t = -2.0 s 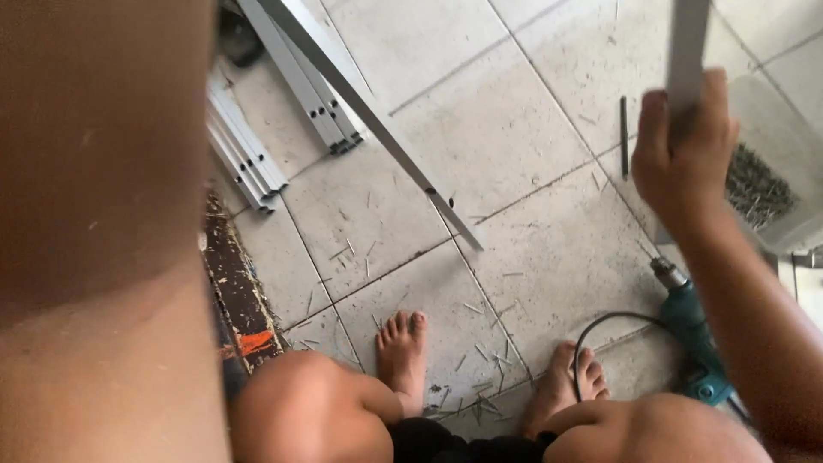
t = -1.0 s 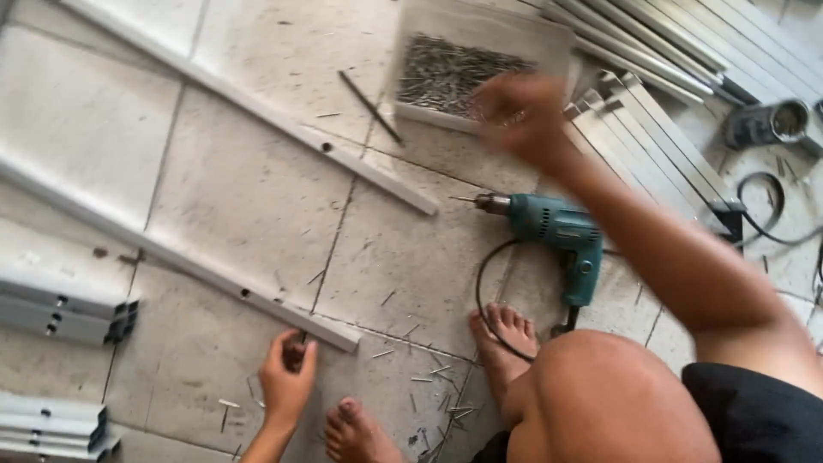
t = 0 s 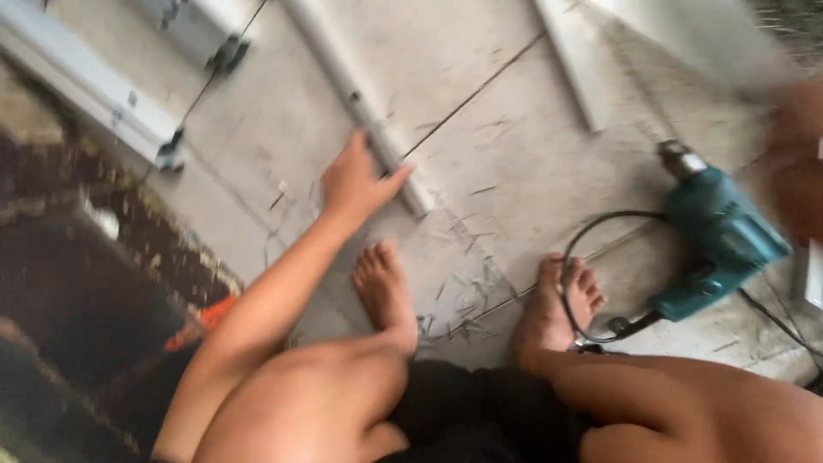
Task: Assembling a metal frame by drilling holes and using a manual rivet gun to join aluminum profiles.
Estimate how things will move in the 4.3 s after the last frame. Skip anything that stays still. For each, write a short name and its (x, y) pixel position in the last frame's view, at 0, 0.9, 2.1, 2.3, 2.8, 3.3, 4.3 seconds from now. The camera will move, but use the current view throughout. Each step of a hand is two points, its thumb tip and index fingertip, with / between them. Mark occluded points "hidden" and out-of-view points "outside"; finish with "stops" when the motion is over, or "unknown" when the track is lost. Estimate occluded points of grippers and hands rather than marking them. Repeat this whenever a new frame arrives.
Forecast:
U-shaped aluminum frame: (559, 39) (523, 90) (555, 97) (550, 90) (546, 80) (551, 33) (557, 52)
round aluminum tube: hidden (476, 178) (476, 189) (477, 184) (473, 177) (478, 138) (431, 188)
left hand: (408, 168)/(364, 134) (404, 245)/(379, 229) (380, 206)/(357, 207) (380, 204)/(356, 206) (380, 195)/(361, 200) (405, 183)/(349, 147) (508, 154)/(518, 96)
right hand: (668, 157)/(657, 112) (503, 174)/(494, 162) (566, 147)/(557, 153) (562, 143)/(553, 144) (557, 143)/(552, 142) (570, 101)/(574, 71) (598, 178)/(601, 129)

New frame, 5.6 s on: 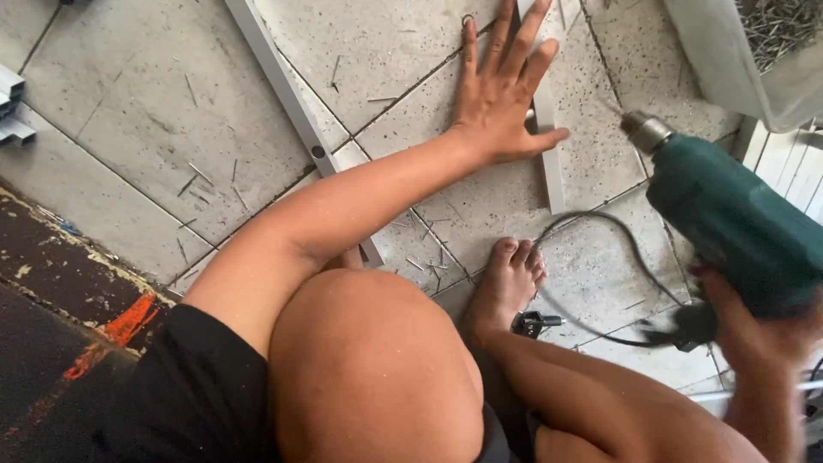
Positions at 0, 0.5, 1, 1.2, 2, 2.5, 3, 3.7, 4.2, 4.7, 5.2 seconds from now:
U-shaped aluminum frame: (530, 26) (525, 25) (522, 31) (521, 35) outside outside outside outside stops
teal electric drill: (739, 225) (670, 224) (661, 221) (660, 219) (606, 197) (603, 167) (637, 195) (627, 192) (619, 184) (612, 172) (606, 164)
left hand: (570, 137)/(552, 44) (559, 115)/(553, 51) (560, 115)/(553, 50) (559, 125)/(554, 48) (547, 160)/(547, 91) (535, 156)/(547, 89) (538, 157)/(548, 86) (542, 150)/(552, 83) (540, 151)/(550, 83) stops
right hand: (705, 270)/(768, 259) (703, 280)/(746, 219) (699, 287)/(737, 220) (700, 273)/(740, 220) (683, 237)/(635, 213) (695, 218)/(629, 186) (738, 284)/(696, 212) (741, 262)/(683, 210) (719, 251)/(677, 212) (743, 231)/(664, 194) (738, 245)/(642, 183)

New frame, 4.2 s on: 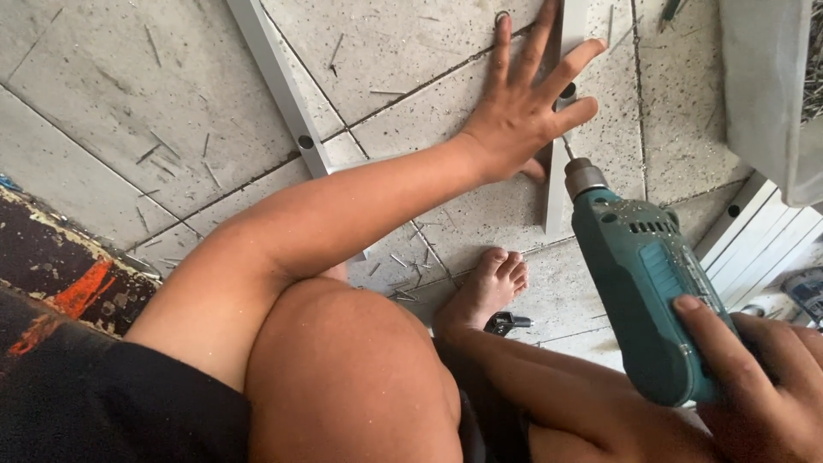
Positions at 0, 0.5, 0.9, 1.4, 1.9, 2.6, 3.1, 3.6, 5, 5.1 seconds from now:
U-shaped aluminum frame: (574, 21) (577, 16) (581, 22) (592, 29) (684, 169) stops
teal electric drill: (646, 286) (641, 276) (637, 267) (747, 291) (671, 254) stops
black rivet gun with yellow grips: hidden hidden hidden hidden hidden (536, 355) (605, 277) (495, 215) (474, 253) (476, 254)
left hand: (553, 175)/(581, 107) (549, 176)/(576, 109) (548, 175)/(576, 108) (554, 175)/(579, 100) (536, 190)/(558, 114) (521, 253)/(525, 251) (558, 374)/(594, 283) (536, 202)/(498, 165) (467, 273)/(478, 259) (472, 266)/(475, 262)
right hand: (716, 346)/(687, 301) (746, 334)/(681, 282) (737, 345)/(662, 268) (721, 344)/(722, 333) (654, 292)/(658, 267) (492, 274)/(498, 272) (556, 325)/(610, 308) (498, 268)/(522, 252) outside outside

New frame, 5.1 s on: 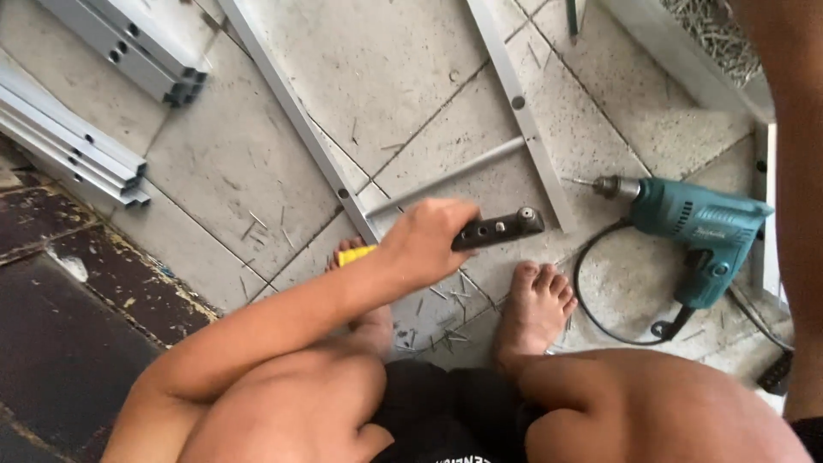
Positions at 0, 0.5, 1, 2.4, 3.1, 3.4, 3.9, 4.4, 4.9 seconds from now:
U-shaped aluminum frame: (489, 32) (489, 32) (460, 8) (474, 47) outside stops
teal electric drill: (701, 219) (701, 219) (701, 219) (701, 219) (701, 219) (701, 219) (701, 219) (701, 219) (714, 205)
black rivet gun with yellow grips: (469, 234) (477, 239) (510, 186) (574, 205) (575, 197) (567, 209) (561, 210) (550, 216) (535, 211)
small blind rivet: hidden (542, 236) (583, 124) (530, 143) hidden hidden hidden hidden hidden
left hand: (471, 248)/(468, 239) (465, 245)/(469, 237) (520, 215)/(507, 176) (516, 204)/(544, 129) (558, 204)/(542, 172) (551, 127)/(575, 173) (560, 123)/(570, 174) (536, 169)/(527, 193) (544, 160)/(548, 207)
right hand: (717, 43)/(711, 34) (552, 227)/(558, 220) (464, 276)/(472, 210) (585, 242)/(574, 279) (551, 241)/(579, 260) (545, 268)/(569, 267) (539, 283)/(561, 289) (533, 274)/(541, 283) (624, 237)/(673, 165)

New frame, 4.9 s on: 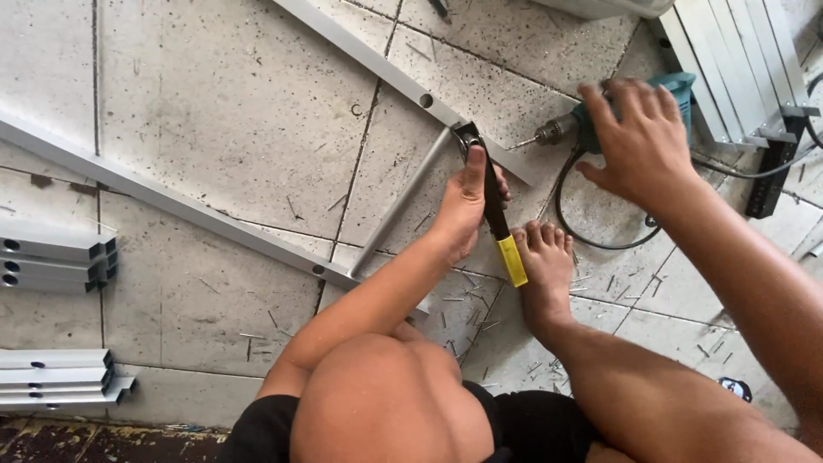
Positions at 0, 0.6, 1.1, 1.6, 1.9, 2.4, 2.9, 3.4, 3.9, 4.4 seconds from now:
teal electric drill: (637, 103) (648, 124) stops
black rivet gun with yellow grips: (492, 199) (510, 193) (514, 184) (513, 190) (521, 183) (516, 186) (520, 182) (518, 191) (514, 186) (512, 204)
left hand: (476, 152)/(501, 186) (495, 153)/(510, 168) (494, 134)/(513, 160) (477, 123)/(505, 158) (482, 131)/(497, 161) (482, 117)/(521, 159) (483, 121)/(517, 157) (493, 126)/(524, 160) (492, 127)/(518, 164) (479, 140)/(503, 176)
right hand: (578, 170)/(586, 88) (535, 245)/(547, 208) (550, 266)/(576, 261) (538, 268)/(557, 266) (583, 264)/(598, 268) (505, 258)/(532, 246) (508, 242)/(532, 240) (508, 260)/(530, 254) (508, 260)/(529, 246) (564, 253)/(558, 251)

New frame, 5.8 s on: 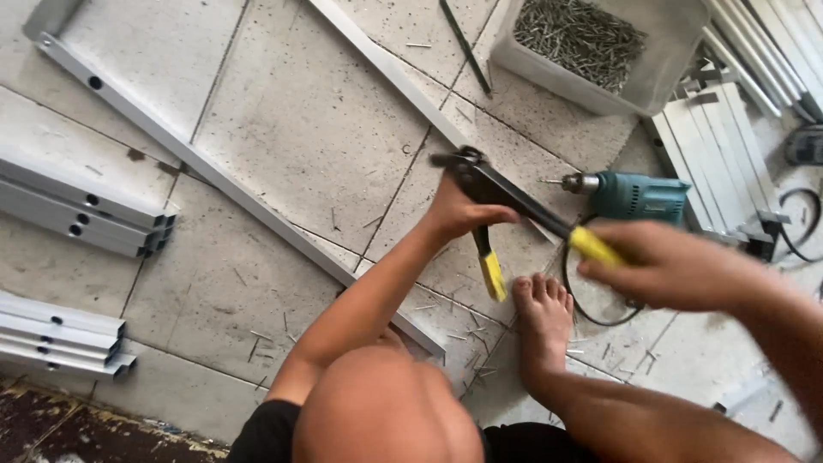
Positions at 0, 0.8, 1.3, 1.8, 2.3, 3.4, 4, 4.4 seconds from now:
black rivet gun with yellow grips: (508, 199) (434, 251) (503, 264) (478, 208) (575, 214) (553, 200) (563, 233) (555, 241)
small blind rivet: hidden hidden (539, 244) (382, 196) (515, 175) hidden hidden hidden
left hand: (520, 221)/(503, 194) (460, 272)/(429, 230) (494, 283)/(485, 261) (539, 218)/(506, 204) (512, 216)/(494, 177) (552, 220)/(544, 208) (529, 182)/(540, 209) (532, 181)/(537, 215)
right hand: (565, 276)/(592, 290) outside/(579, 4) (539, 229)/(535, 219) (572, 287)/(501, 221) (603, 244)/(592, 269) (566, 245)/(584, 247) (591, 282)/(603, 281) (560, 304)/(563, 298)

